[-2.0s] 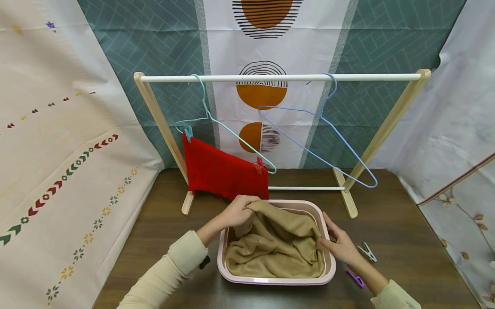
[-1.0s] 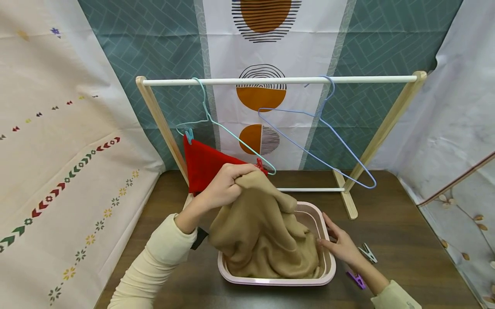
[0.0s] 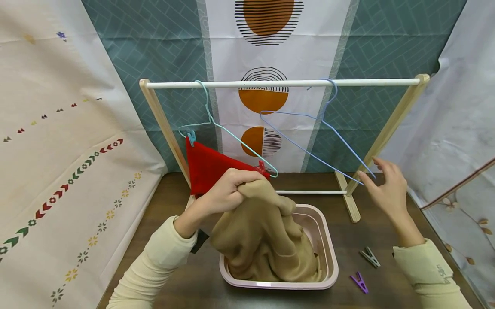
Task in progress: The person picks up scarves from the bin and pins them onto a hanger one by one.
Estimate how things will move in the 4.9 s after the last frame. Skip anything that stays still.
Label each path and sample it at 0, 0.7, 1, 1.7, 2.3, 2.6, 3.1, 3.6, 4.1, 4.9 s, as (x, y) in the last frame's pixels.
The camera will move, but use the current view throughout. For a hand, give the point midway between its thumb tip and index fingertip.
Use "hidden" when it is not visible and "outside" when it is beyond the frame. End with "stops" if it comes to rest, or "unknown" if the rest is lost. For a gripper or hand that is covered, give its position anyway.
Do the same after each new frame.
tan fringed scarf: (261, 234) (260, 237) (260, 238) (259, 235) (266, 229) (266, 228) (274, 219) (273, 222) (271, 227) (276, 222)
blue wire hanger: (320, 129) (324, 125) (332, 126) (330, 153) (316, 167) (289, 178) (267, 192) (271, 183) (274, 178) (268, 181)
left hand: (260, 185) (251, 192) (254, 195) (262, 189) (284, 178) (286, 169) (275, 130) (275, 145) (272, 164) (291, 150)
right hand: (365, 165) (354, 169) (365, 174) (371, 200) (362, 205) (346, 211) (330, 226) (335, 215) (336, 211) (330, 217)

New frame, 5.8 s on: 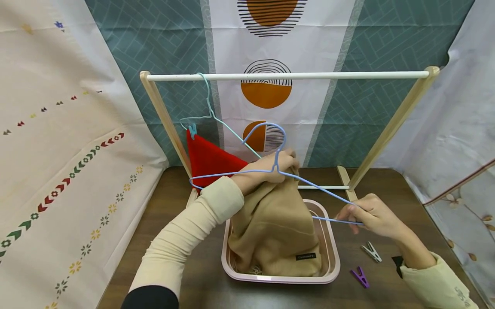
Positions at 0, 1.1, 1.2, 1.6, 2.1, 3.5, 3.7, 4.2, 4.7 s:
tan fringed scarf: (275, 225) (276, 235) (276, 235) (277, 234) (274, 231) (272, 233) (275, 236) (275, 238) (280, 224)
left hand: (291, 170) (255, 209) (251, 208) (238, 213) (238, 208) (247, 203) (270, 212) (281, 205) (280, 170)

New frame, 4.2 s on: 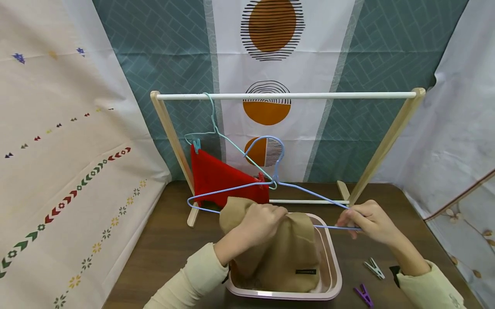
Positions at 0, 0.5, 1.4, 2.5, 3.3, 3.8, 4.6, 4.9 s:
tan fringed scarf: (277, 247) (282, 232) (289, 232) (281, 228) (273, 216) (263, 221) (273, 224) (262, 223)
blue wire hanger: (275, 186) (270, 187) (287, 171) (293, 162) (301, 154) (289, 158) (281, 163) (279, 166)
left hand: (282, 214) (281, 180) (260, 205) (245, 201) (223, 175) (314, 207) (299, 184) (282, 182)
right hand: (342, 218) (338, 222) (358, 204) (358, 198) (367, 195) (356, 196) (350, 201) (351, 201)

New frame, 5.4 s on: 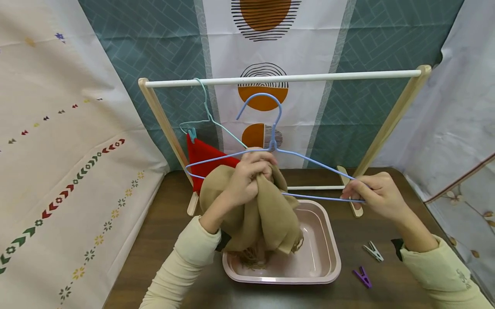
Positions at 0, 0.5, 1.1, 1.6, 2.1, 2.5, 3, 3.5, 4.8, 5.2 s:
tan fringed scarf: (254, 211) (249, 216) (246, 215) (243, 219) (258, 210) (270, 214) (274, 208) (273, 208) (271, 210) (267, 206)
blue wire hanger: (273, 154) (272, 154) (270, 154) (268, 156) (266, 154) (277, 149) (290, 131) (292, 123) (295, 128) (294, 128)
left hand: (265, 175) (262, 187) (262, 180) (276, 197) (316, 223) (225, 197) (218, 201) (226, 205) (221, 170) (214, 155)
right hand: (347, 190) (346, 188) (344, 189) (343, 190) (338, 189) (347, 186) (360, 171) (366, 163) (356, 177) (358, 179)

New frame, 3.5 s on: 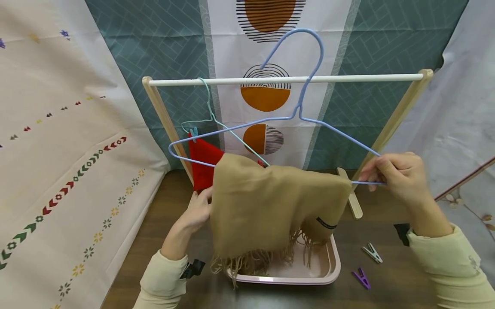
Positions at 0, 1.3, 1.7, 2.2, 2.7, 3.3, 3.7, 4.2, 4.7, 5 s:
tan fringed scarf: (275, 208) (273, 209) (269, 206) (266, 198) (265, 201) (257, 206) (256, 202) (254, 201) (257, 198) (255, 205)
blue wire hanger: (295, 124) (298, 129) (297, 129) (282, 127) (276, 128) (275, 130) (276, 131) (276, 131) (269, 137) (266, 142)
left hand: (228, 204) (224, 169) (218, 154) (301, 201) (319, 189) (280, 181) (269, 169) (270, 176) (257, 156) (257, 162)
right hand: (368, 165) (358, 178) (360, 180) (348, 177) (342, 179) (342, 179) (342, 180) (340, 180) (339, 183) (339, 184)

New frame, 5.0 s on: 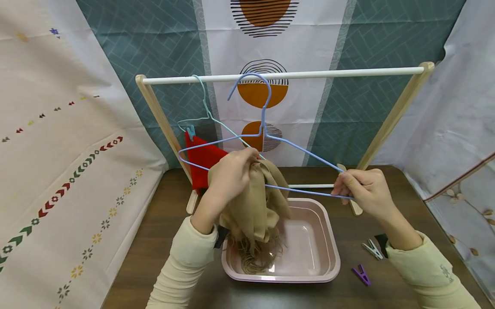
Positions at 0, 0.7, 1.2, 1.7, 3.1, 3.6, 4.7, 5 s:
tan fringed scarf: (252, 204) (250, 206) (260, 208) (270, 209) (283, 202) (272, 206) (263, 199) (265, 198)
blue wire hanger: (263, 140) (263, 142) (256, 143) (253, 144) (298, 120) (293, 127) (279, 123) (279, 116)
left hand: (254, 160) (252, 172) unknown
right hand: (337, 182) (337, 184) (330, 184) (329, 182) (371, 165) (359, 175) (354, 193) (346, 170)

